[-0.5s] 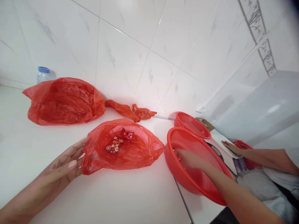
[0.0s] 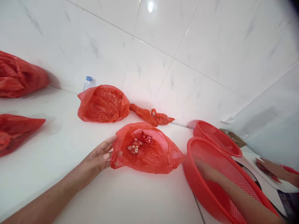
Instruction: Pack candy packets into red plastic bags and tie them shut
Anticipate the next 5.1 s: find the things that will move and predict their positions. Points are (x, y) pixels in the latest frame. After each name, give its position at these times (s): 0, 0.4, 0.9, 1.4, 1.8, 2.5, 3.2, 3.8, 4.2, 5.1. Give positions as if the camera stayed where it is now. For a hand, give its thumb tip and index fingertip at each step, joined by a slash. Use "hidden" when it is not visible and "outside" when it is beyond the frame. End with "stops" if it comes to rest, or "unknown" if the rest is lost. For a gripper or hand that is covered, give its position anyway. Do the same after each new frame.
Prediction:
red plastic bag: (146, 150) (146, 150) (146, 150) (146, 150) (146, 150) (150, 145) (166, 143) (137, 164) (136, 149) (145, 139)
red and gold candy packet: hidden hidden (161, 151) (153, 149) (153, 149) (153, 149) hidden hidden hidden hidden
left hand: (111, 151)/(120, 136) (111, 151)/(120, 136) (112, 151)/(120, 136) (111, 151)/(119, 136) (115, 152)/(112, 137) (131, 135)/(130, 131) (120, 53)/(118, 31) (64, 185)/(85, 145) (129, 141)/(131, 135) (129, 129)/(132, 129)

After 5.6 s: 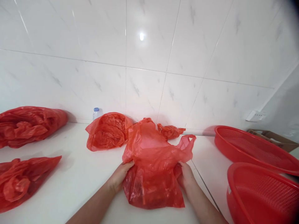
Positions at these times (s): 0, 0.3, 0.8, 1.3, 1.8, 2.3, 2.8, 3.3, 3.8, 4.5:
red plastic bag: (154, 168) (157, 167) (155, 172) (150, 178) (151, 181) (156, 164) (155, 168) (155, 174) (156, 180) (155, 186)
left hand: (138, 161)/(141, 158) (136, 159)/(139, 153) (135, 160)/(135, 155) (147, 166)/(146, 163) (148, 169)/(143, 175) (131, 156)/(137, 153) (136, 158)/(138, 153) (135, 163)/(135, 157) stops

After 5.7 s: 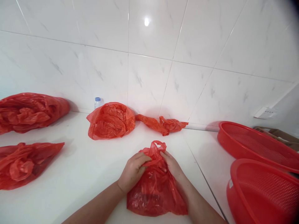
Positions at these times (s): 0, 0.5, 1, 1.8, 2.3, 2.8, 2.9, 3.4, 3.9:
red plastic bag: (155, 185) (154, 187) (152, 191) (157, 197) (158, 197) (164, 180) (168, 177) (175, 186) (133, 184)
left hand: (148, 163)/(153, 162) (140, 156)/(143, 150) (143, 154)/(148, 151) (147, 171)/(153, 173) (145, 168)/(150, 171) (145, 164)/(150, 168) (148, 168)/(154, 173) (169, 201)/(166, 170) (122, 179)/(126, 163)
right hand: (160, 151)/(156, 151) (160, 158)/(164, 165) (156, 165)/(156, 153) (161, 162)/(158, 155) (169, 155)/(167, 154) (179, 149)/(179, 147) (183, 149)/(181, 147) (175, 156)/(174, 155) (159, 161)/(159, 162)

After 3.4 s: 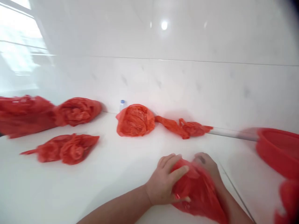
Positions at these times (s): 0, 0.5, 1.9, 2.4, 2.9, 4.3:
red plastic bag: (196, 190) (152, 180) (67, 139) stops
red plastic bag: (171, 126) (171, 126) (171, 126) (171, 122) (179, 125) (185, 191)
left hand: (190, 203)/(187, 171) (145, 172)/(148, 158) (155, 171)/(161, 163) (172, 184)/(173, 181) unknown
right hand: (195, 160)/(194, 159) (178, 163)/(178, 163) (179, 155)/(178, 147) (176, 135)/(181, 125) (185, 136)/(183, 139) (175, 184)/(172, 184)

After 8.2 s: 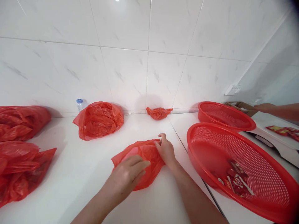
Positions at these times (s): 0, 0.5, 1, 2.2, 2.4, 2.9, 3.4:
red plastic bag: (143, 162) (138, 160) (137, 158) stops
handful of red candy packets: (237, 179) (237, 179) (237, 179) (226, 175) (224, 174) (222, 157) (152, 150)
left hand: (140, 171)/(150, 167) (122, 148)/(124, 147) (122, 146)/(121, 143) (123, 147)/(123, 144) stops
right hand: (157, 142)/(157, 137) (144, 162)/(146, 144) (135, 166)/(134, 154) unknown

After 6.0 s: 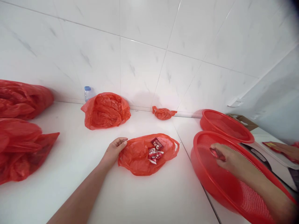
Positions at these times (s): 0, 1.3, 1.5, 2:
red plastic bag: (146, 155) (146, 155) (146, 150) (152, 150)
small red candy packets: (216, 153) (139, 149) (139, 149) hidden
left hand: (128, 142)/(128, 140) (128, 144)/(127, 140) (125, 145)/(123, 140) (125, 128)/(121, 112)
right hand: (218, 156)/(217, 153) (171, 141)/(171, 145) (176, 129)/(178, 135) (194, 136)/(190, 141)

